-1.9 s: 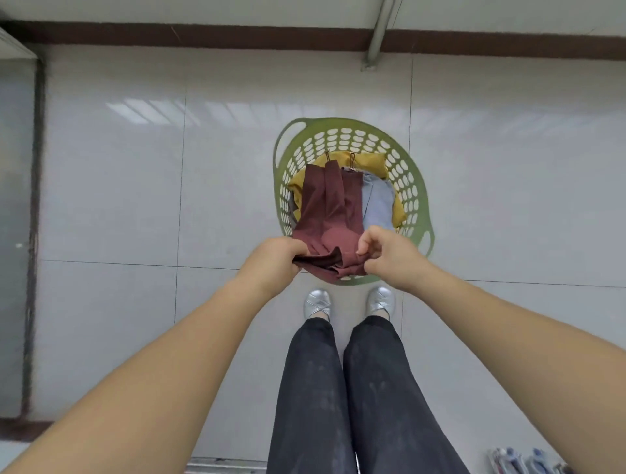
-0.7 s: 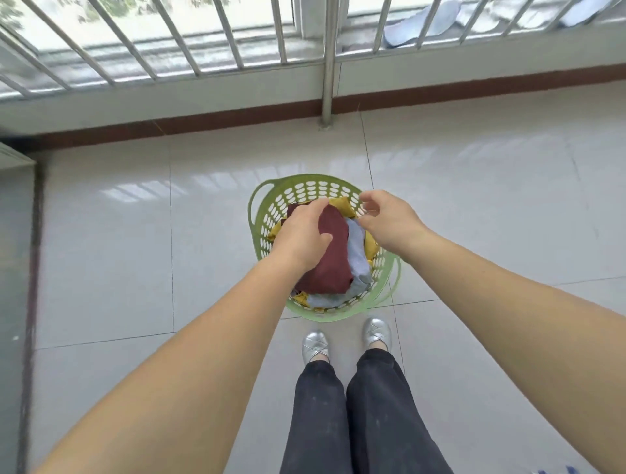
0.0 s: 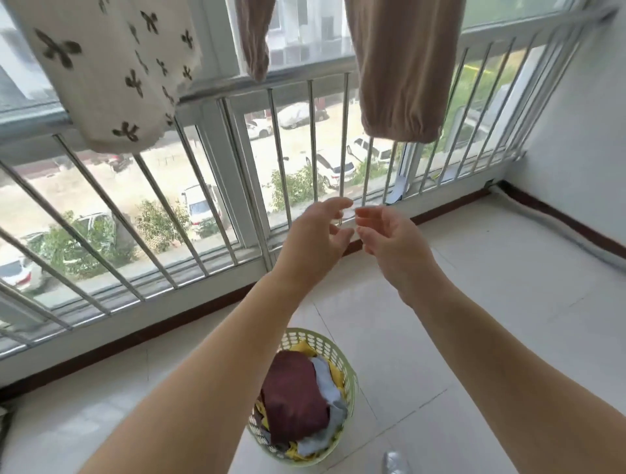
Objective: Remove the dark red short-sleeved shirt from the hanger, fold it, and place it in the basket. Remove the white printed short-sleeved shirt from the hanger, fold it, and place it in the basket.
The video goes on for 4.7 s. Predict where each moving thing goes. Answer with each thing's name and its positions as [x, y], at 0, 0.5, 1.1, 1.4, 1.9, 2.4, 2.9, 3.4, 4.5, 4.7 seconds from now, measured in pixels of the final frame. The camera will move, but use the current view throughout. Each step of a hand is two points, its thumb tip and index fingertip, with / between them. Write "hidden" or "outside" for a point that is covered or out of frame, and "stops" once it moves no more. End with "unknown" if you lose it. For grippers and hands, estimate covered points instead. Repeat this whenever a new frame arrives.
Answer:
left hand: [354, 227]/[353, 196] outside unknown
right hand: [359, 226]/[353, 207] outside unknown

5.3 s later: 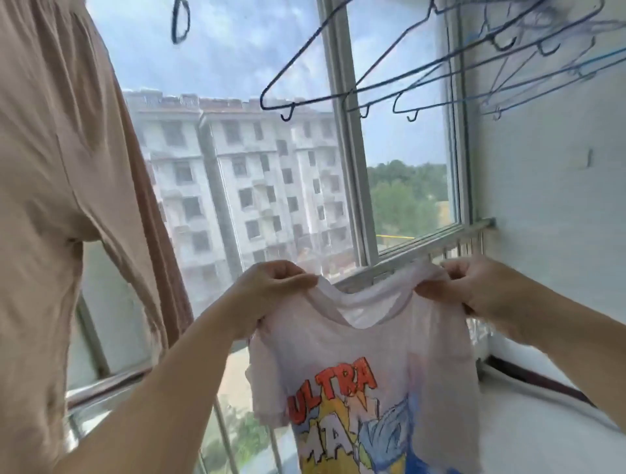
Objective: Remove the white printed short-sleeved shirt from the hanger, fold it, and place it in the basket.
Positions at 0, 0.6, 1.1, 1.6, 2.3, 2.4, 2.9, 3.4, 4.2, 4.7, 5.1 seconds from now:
white and blue cartoon-print T-shirt: [362, 391] outside outside outside outside outside outside outside outside outside hidden
left hand: [322, 278]/[313, 285] outside/[366, 472] outside outside outside outside outside outside outside outside outside
right hand: [409, 288]/[411, 295] outside/[487, 468] outside outside outside outside outside outside outside outside outside

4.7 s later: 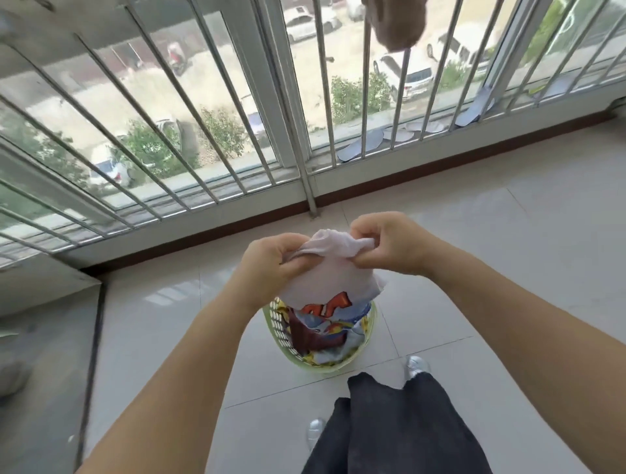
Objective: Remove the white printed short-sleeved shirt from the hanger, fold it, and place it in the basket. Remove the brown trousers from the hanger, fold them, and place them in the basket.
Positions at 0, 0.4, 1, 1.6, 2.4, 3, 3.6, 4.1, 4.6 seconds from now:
white and blue cartoon-print T-shirt: [328, 288] [264, 327] [282, 301] [298, 317] [313, 323] [313, 318] [309, 321] stops
left hand: [319, 255]/[325, 251] [247, 297]/[261, 287] [265, 317]/[274, 311] [280, 306]/[283, 295] [316, 342]/[314, 324] [309, 323]/[309, 308] [311, 321]/[301, 295] [306, 298]/[308, 275] [275, 228]/[275, 194]
right hand: [351, 261]/[366, 257] [291, 292]/[279, 279] [299, 303]/[293, 300] [311, 304]/[306, 295] [331, 335]/[315, 324] [320, 319]/[315, 313] [313, 325]/[303, 300] [318, 297]/[312, 279] [296, 246]/[301, 204]

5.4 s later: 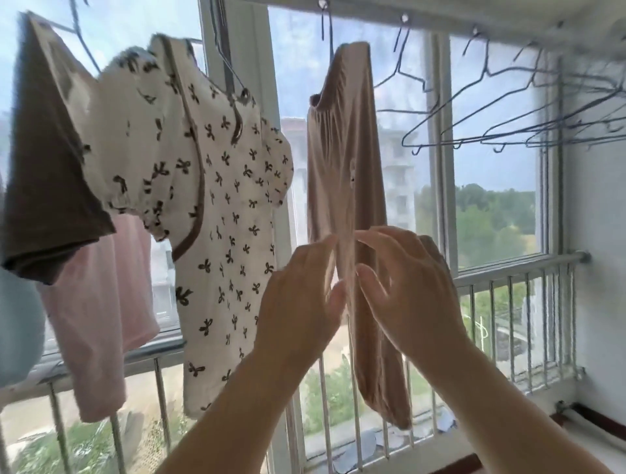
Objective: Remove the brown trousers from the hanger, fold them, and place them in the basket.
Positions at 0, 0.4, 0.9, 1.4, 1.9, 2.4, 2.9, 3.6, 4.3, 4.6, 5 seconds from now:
brown trousers: [350, 210] [350, 210] [358, 181] [356, 183] [384, 194] [376, 214] [373, 258] [410, 438] outside outside outside
blue wire hanger: [331, 44] [331, 44] [331, 44] [364, 46] [383, 55] [366, 43] [315, 105] hidden hidden hidden hidden
left hand: [346, 280]/[335, 230] [346, 124]/[336, 65] [337, 90]/[324, 41] [353, 65]/[376, 50] [372, 51]/[401, 29] [354, 54]/outside [337, 201]/[356, 182] [378, 427]/[377, 410] [339, 440]/[344, 447] [334, 446]/[341, 456] outside
right hand: [355, 272]/[358, 236] [345, 100]/[343, 65] [336, 45]/[336, 52] [358, 85]/[365, 87] [391, 115]/[407, 109] [397, 118]/[393, 108] [369, 181]/[363, 176] [414, 325]/[406, 323] [432, 455]/[447, 448] [423, 437]/[433, 438] [389, 465]/[393, 460]

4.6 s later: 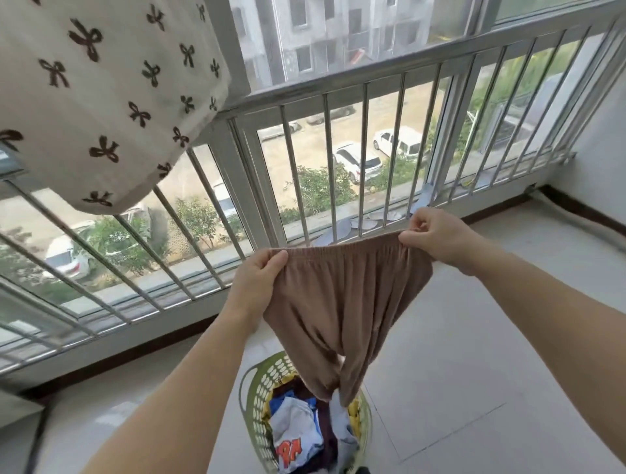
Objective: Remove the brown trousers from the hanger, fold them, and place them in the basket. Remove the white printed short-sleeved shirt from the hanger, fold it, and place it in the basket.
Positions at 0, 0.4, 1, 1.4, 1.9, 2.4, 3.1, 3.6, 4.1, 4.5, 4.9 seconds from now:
brown trousers: [344, 308] [357, 329] [351, 327] [338, 361] [300, 351] [314, 377] [317, 396] [312, 391] [323, 413] [323, 413] hidden
left hand: [287, 251]/[295, 260] [319, 275]/[326, 285] [323, 314]/[315, 265] [315, 347]/[317, 328] [274, 336]/[282, 323] [309, 405]/[319, 391] [299, 391]/[306, 381] [293, 399]/[295, 374] [310, 362]/[311, 337] [348, 337]/[347, 305] [408, 276]/[409, 228]
right hand: [398, 236]/[411, 237] [352, 265]/[358, 259] [341, 292]/[329, 281] [346, 304]/[325, 295] [309, 304]/[289, 308] [345, 375]/[327, 375] [329, 369]/[317, 368] [330, 372]/[322, 365] [321, 353]/[317, 340] [352, 343]/[349, 321] [399, 291]/[387, 251]

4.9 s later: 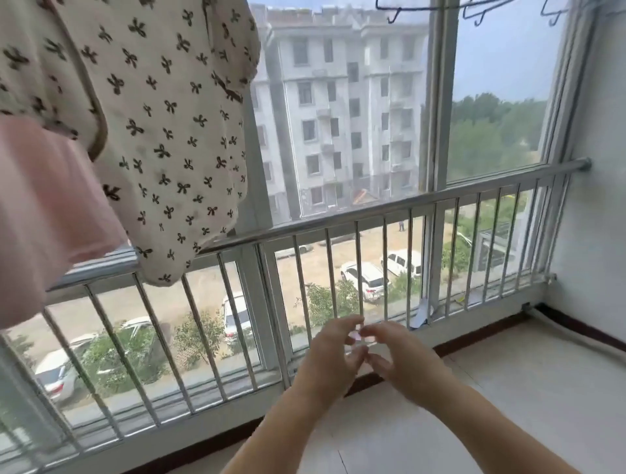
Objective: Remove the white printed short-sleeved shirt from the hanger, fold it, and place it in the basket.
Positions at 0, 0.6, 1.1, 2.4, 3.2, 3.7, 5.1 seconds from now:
white bow-print short-sleeved shirt: [156, 127] [156, 127] [174, 104] [272, 89] [311, 197] [340, 302] [361, 463]
left hand: [365, 342]/[365, 310] [227, 24]/outside outside outside [156, 70]/[160, 50] [277, 282]/[277, 245] [314, 364]/[335, 378]
right hand: [359, 352]/[352, 326] [251, 86]/[235, 53] outside outside [208, 44]/[212, 44] [266, 184]/[264, 178] [319, 414]/[321, 395]

